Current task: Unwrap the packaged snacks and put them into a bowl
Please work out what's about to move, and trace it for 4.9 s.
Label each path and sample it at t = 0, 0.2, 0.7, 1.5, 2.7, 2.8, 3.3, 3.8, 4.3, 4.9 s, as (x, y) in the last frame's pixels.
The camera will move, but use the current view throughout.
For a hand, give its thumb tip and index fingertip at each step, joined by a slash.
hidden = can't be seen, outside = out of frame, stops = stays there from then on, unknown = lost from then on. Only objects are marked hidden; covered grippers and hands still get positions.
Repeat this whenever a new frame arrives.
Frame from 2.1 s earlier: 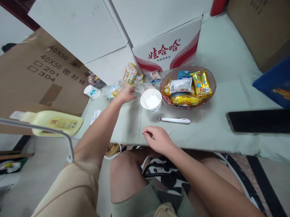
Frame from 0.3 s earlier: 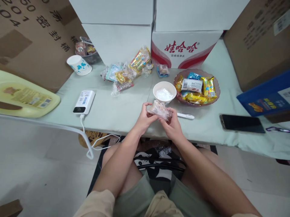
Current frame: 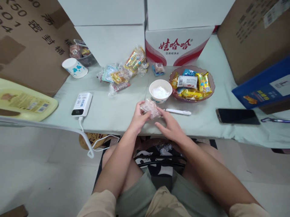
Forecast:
orange pastry snack packet: (150, 108) (142, 105) (146, 105) (153, 111) (151, 113) (154, 115) (154, 116) (157, 114) (201, 82) (187, 88)
clear plastic wrap sheet: (150, 108) (142, 105) (146, 105) (152, 111) (152, 112) (155, 114) (154, 130) (158, 123) (150, 124) (146, 123)
white utility knife: (178, 112) (174, 111) (158, 112) (170, 112) (173, 116) stops
left hand: (153, 112)/(145, 103) (145, 109)/(135, 100) (148, 113)/(141, 100) (147, 110)/(143, 105) (138, 107)/(137, 106) (139, 111)/(138, 111) (148, 126)/(148, 117) (150, 111)/(149, 110) (143, 105)/(141, 107) (140, 106)/(138, 106)
right hand: (157, 122)/(157, 108) (177, 113)/(176, 106) (159, 116)/(158, 120) (173, 113)/(171, 111) (174, 110)/(172, 111) (179, 113)/(178, 112) (168, 121)/(163, 118) (157, 127)/(153, 114) (188, 87)/(201, 78) (198, 74)/(197, 74)

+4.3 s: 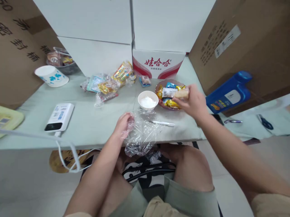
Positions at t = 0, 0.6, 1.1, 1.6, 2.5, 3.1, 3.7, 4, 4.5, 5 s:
orange pastry snack packet: (181, 94) (172, 98) stops
clear plastic wrap sheet: (141, 133) (138, 133) (135, 129) (132, 128) (142, 122) (142, 121) (141, 124) (139, 123) (138, 119) (135, 122)
left hand: (134, 115)/(132, 116) (131, 116)/(129, 116) (124, 129)/(120, 120) (122, 114)/(115, 108) (127, 134)/(132, 132) (120, 115)/(120, 119) (121, 117)/(121, 123) (121, 117)/(118, 122) (112, 113)/(113, 117) (110, 112)/(111, 115)
right hand: (172, 99)/(181, 91) (179, 88)/(178, 87) (148, 137)/(144, 128) (152, 135)/(150, 137) (155, 130)/(153, 128) (159, 125)/(162, 116) (160, 117)/(159, 117) (162, 116)/(159, 115) (162, 116)/(161, 112) (156, 125)/(157, 113)

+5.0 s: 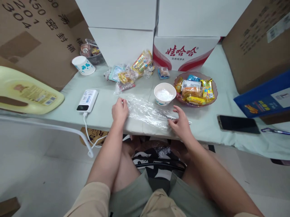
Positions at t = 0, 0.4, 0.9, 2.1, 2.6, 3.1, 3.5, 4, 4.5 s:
clear plastic wrap sheet: (148, 113) (143, 114) (140, 117) (151, 119) (142, 104) (143, 104) (145, 107) (143, 111) (140, 113)
left hand: (125, 101)/(126, 103) (131, 105)/(127, 102) (124, 104)/(125, 102) (150, 109)/(149, 109) (133, 94)/(132, 99) (135, 98)/(134, 101) (142, 101)/(139, 105) (140, 107)/(136, 107) (136, 110)/(140, 108)
right hand: (169, 119)/(172, 107) (166, 127)/(156, 121) (160, 132)/(154, 129) (157, 113)/(161, 114) (158, 116)/(159, 112) (157, 120)/(155, 115) (158, 121)/(155, 118) (156, 124)/(156, 121) (146, 112)/(145, 112)

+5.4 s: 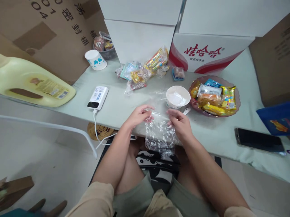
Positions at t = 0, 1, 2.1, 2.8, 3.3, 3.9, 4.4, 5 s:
clear plastic wrap sheet: (160, 130) (164, 125) (169, 120) (169, 118) (174, 117) (194, 100) hidden hidden
left hand: (155, 114)/(154, 111) (156, 117)/(156, 113) (166, 118)/(164, 116) (160, 118)/(158, 105) (176, 123)/(175, 113) (168, 114)/(167, 115) (161, 113)/(161, 118) (162, 114)/(161, 119)
right hand: (168, 116)/(167, 112) (182, 122)/(172, 124) (174, 121)/(174, 120) (176, 122)/(182, 111) (177, 122)/(174, 122) (186, 108)/(192, 108) (172, 101)/(170, 98) (177, 102)/(174, 103)

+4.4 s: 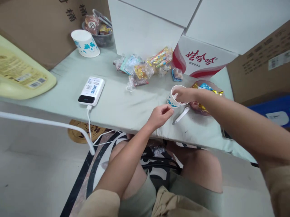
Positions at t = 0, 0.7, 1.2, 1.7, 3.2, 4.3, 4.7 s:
white utility knife: (181, 116) (181, 116) (181, 116) (181, 116) (181, 116) (181, 116) (185, 121)
red-edged brown snack packet: (140, 81) (140, 81) (140, 81) hidden (168, 117) (166, 111) (163, 112)
clear plastic wrap sheet: (137, 82) (137, 82) (137, 82) (133, 83) (169, 118) (168, 111) (164, 112)
left hand: (174, 111)/(171, 115) (173, 112)/(170, 116) (171, 112)/(166, 118) unknown
right hand: (176, 100)/(173, 97) (178, 102)/(176, 103) unknown

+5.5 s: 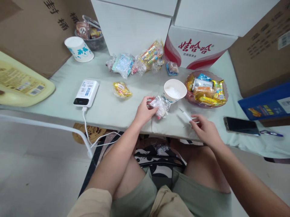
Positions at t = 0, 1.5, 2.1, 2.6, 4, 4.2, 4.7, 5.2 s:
white utility knife: (187, 116) (197, 115) stops
red-edged brown snack packet: (159, 107) (166, 116) (162, 114) (169, 118) (166, 116) (169, 115) (239, 86) (215, 86)
clear plastic wrap sheet: (159, 107) (157, 106) (153, 119) (149, 116) (143, 110) (145, 111) (148, 110) (151, 109)
left hand: (158, 108)/(154, 100) (163, 113)/(156, 124) (156, 118)/(152, 121) (131, 102)/(136, 112) (123, 96)/(130, 100) (124, 97)/(132, 100) (130, 96)/(137, 96) (136, 97)/(139, 100)
right hand: (189, 122)/(188, 119) (172, 122)/(170, 124) (159, 120)/(164, 104) (178, 111)/(168, 109) (168, 122)/(166, 109) (171, 124)/(171, 105) (219, 95)/(232, 81) (213, 91)/(217, 86)

